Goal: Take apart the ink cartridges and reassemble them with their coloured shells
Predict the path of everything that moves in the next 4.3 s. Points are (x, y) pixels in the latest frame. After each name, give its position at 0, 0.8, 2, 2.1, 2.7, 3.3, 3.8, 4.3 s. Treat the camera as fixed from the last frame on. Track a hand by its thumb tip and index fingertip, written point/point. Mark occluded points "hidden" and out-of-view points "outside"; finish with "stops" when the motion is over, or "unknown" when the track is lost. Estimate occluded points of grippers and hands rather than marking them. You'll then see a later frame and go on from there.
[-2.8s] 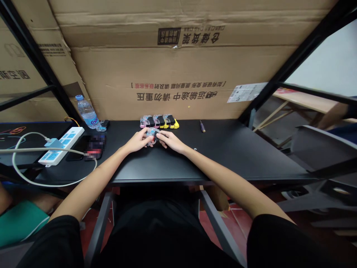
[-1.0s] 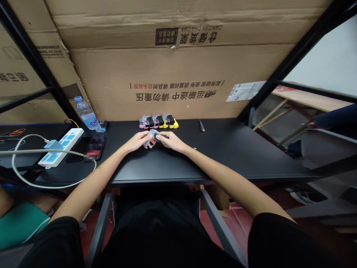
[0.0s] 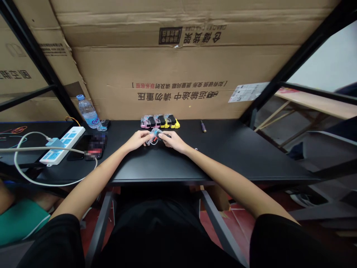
translucent blue cartridge shell: (155, 134) (154, 132) (155, 125) (155, 124) (159, 121) (159, 113) stops
black ink cartridge: (158, 136) (158, 136) (159, 130) (158, 130) (164, 123) (165, 114) stops
left hand: (155, 135)/(154, 140) (157, 141)/(156, 138) (155, 136)/(155, 142) (155, 135)/(154, 142) (155, 138)/(157, 139) (147, 133)/(149, 123) (146, 135)/(148, 123) (148, 126)/(147, 119)
right hand: (158, 134)/(160, 140) (158, 131)/(159, 136) (158, 135)/(158, 137) (159, 133)/(158, 137) (160, 130)/(159, 121) (177, 115)/(176, 113) (170, 122)/(170, 115) (167, 124)/(168, 115)

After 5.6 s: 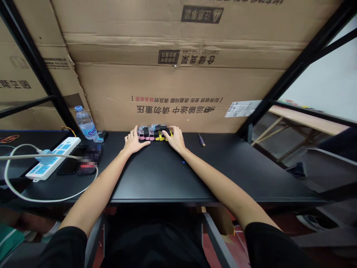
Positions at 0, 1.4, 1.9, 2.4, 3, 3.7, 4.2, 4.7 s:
left hand: (149, 142)/(137, 125) (142, 141)/(135, 132) (142, 141)/(136, 133) (142, 141)/(136, 133) (142, 141)/(137, 134) stops
right hand: (164, 130)/(167, 128) (180, 135)/(177, 134) (175, 135)/(172, 134) (175, 138)/(170, 139) stops

